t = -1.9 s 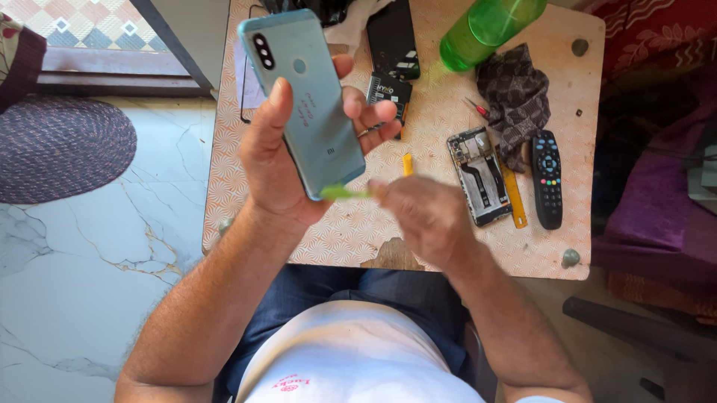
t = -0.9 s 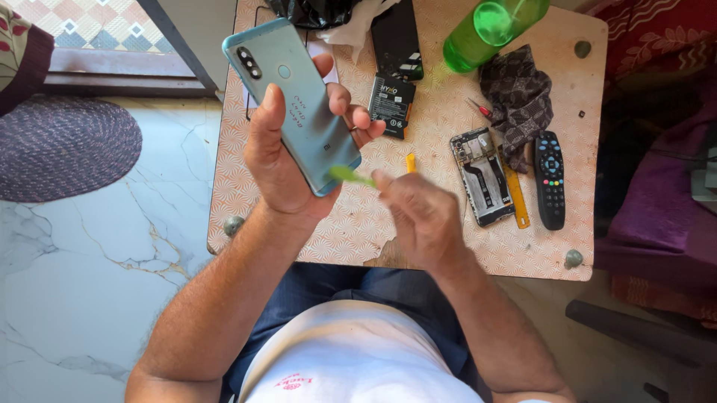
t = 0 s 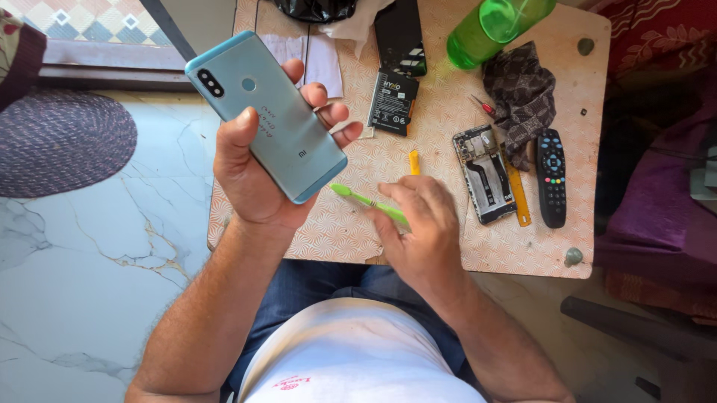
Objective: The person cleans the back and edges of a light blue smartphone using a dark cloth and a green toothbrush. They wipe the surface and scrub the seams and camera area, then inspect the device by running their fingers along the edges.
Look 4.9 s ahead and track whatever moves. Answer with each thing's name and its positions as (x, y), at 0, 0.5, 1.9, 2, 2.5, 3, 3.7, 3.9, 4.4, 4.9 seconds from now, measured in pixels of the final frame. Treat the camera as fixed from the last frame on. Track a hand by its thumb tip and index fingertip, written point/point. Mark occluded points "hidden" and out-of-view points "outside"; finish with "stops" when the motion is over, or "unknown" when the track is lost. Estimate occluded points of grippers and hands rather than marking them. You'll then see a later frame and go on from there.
light blue smartphone: (269, 116) (283, 126) (369, 191) (369, 193) (363, 203) stops
green toothbrush: (384, 209) (435, 217) stops
left hand: (246, 117)/(296, 77) (285, 145)/(299, 71) (351, 203)/(376, 170) (351, 200)/(377, 169) (347, 196)/(346, 158) (365, 208)/(383, 181) (347, 197)/(360, 162) (350, 198)/(372, 171) (347, 203)/(373, 178) (356, 201)/(382, 174)
right hand: (372, 212)/(385, 187) (348, 198)/(371, 163) (365, 209)/(364, 182) (364, 211)/(363, 184) (363, 217)/(363, 196) (371, 214)/(372, 191) (372, 207)/(369, 186) stops

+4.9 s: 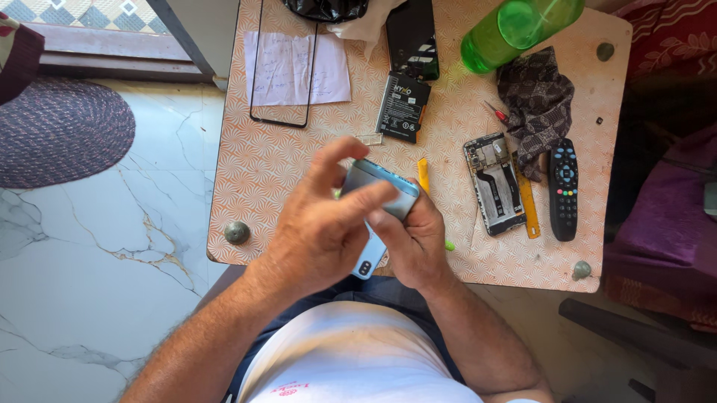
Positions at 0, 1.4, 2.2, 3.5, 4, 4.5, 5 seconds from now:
light blue smartphone: (373, 218) (365, 216) (368, 215) (375, 219) (366, 226) (369, 226) (368, 239)
left hand: (362, 214)/(391, 188) (355, 209)/(389, 186) (364, 218)/(403, 197) (335, 188)/(328, 169) (358, 191)/(353, 180) (320, 166)/(339, 152) (354, 207)/(334, 201)
right hand: (376, 214)/(375, 197) (366, 210)/(359, 187) (364, 210)/(359, 193) (383, 214)/(377, 187) (376, 227)/(371, 207) (378, 223)/(373, 203) (377, 231)/(367, 211)

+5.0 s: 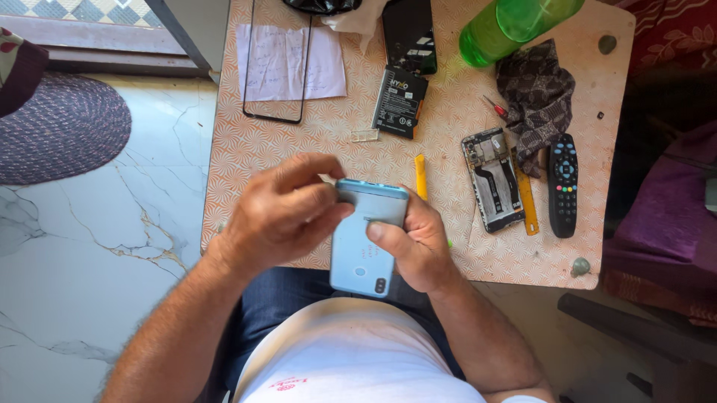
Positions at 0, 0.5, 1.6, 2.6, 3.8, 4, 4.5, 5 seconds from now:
light blue smartphone: (366, 237) (369, 258) (379, 251) (375, 235) (369, 221) stops
left hand: (352, 205)/(331, 199) (344, 240)/(344, 217) (349, 240)/(349, 199) (349, 215)/(345, 195) (353, 219)/(382, 198) (357, 218)/(395, 198) (351, 212)/(353, 185) (360, 228)/(394, 203)
right hand: (376, 229)/(366, 208) (380, 242)/(361, 222) (393, 237)/(373, 213) (377, 225)/(372, 212) (371, 216)/(376, 216) (373, 213)/(372, 206) (368, 216)/(370, 213) (362, 217)/(366, 210)

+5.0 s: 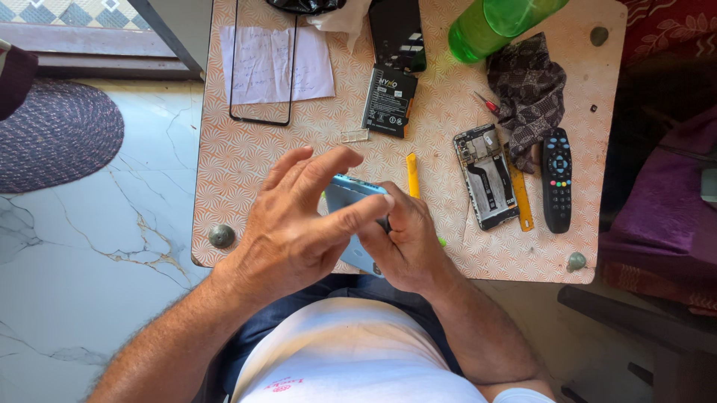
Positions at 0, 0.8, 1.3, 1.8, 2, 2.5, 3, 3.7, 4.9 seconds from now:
light blue smartphone: (358, 222) (362, 215) (360, 247) (363, 245) (364, 245) (390, 212) (326, 186) (326, 181) (320, 172)
left hand: (353, 227)/(385, 202) (356, 214)/(354, 188) (340, 225)/(356, 203) (342, 205)/(364, 196) (343, 210)/(366, 190) (347, 233)/(362, 208) (362, 234)/(367, 213) (347, 222)/(352, 213) (374, 226)/(374, 219)
right hand: (355, 216)/(359, 209) (365, 229)/(364, 211) (388, 240)/(377, 220) (393, 223)/(364, 204) (394, 218)/(367, 207) (385, 235)/(395, 206) (357, 223)/(362, 196) (352, 212)/(355, 192) (344, 217)/(351, 185)

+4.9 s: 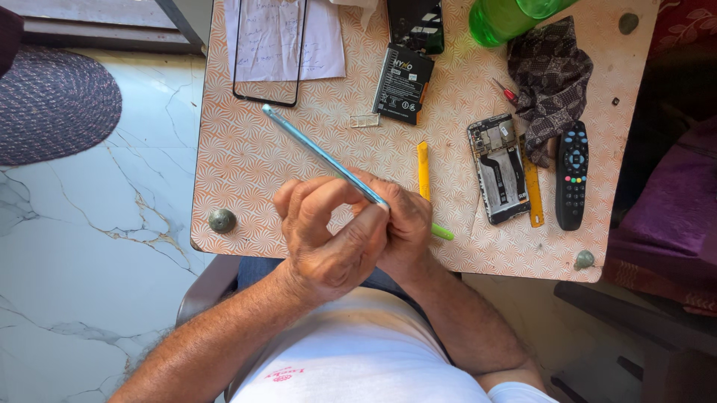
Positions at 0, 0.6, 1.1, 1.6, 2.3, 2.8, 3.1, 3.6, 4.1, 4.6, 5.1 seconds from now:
light blue smartphone: (325, 157) (323, 159) (321, 159) (323, 162) (326, 169) (322, 167) (327, 172) (350, 166) (359, 165) (339, 194) (355, 209)
left hand: (380, 216)/(381, 209) (379, 216)/(379, 211) (382, 220)/(379, 216) (382, 215)/(375, 216) (377, 208)/(331, 178) (352, 201)/(338, 184) (339, 188)/(276, 146) (281, 150)/(282, 125) (283, 176)/(295, 123) (303, 180)/(316, 144) (348, 205)/(353, 177)
right hand: (349, 205)/(357, 172) (346, 206)/(353, 174) (347, 206)/(354, 175) (346, 210)/(354, 178) (355, 201)/(359, 180) (354, 201)/(358, 179) (357, 202)/(362, 189) (389, 184)/(401, 161) (409, 170)/(415, 137) (363, 224)/(380, 157) (398, 204)/(400, 170)

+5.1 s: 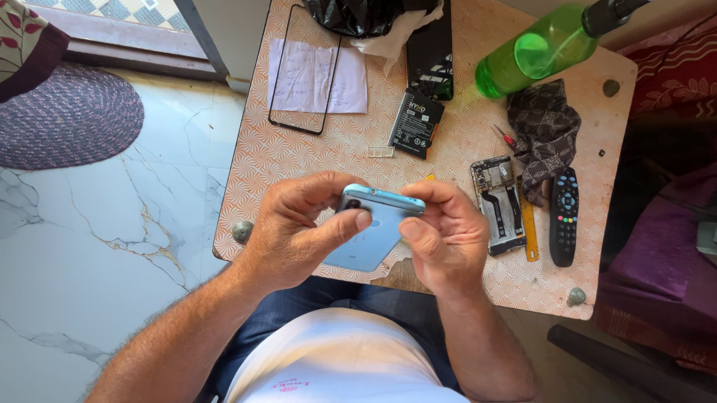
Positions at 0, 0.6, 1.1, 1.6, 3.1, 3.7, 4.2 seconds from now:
light blue smartphone: (371, 228) (363, 244) (378, 239) (383, 251) (396, 266) stops
left hand: (366, 223)/(371, 200) (366, 218)/(371, 207) (364, 221)/(369, 197) (364, 231)/(377, 213) (370, 325)/(371, 237) (372, 309)/(378, 269) (364, 307)/(364, 265)
right hand: (409, 227)/(412, 197) (398, 220)/(399, 204) (384, 230)/(382, 201) (389, 245)/(380, 212) (397, 298)/(370, 224) (398, 289)/(377, 221) (390, 290)/(373, 217)

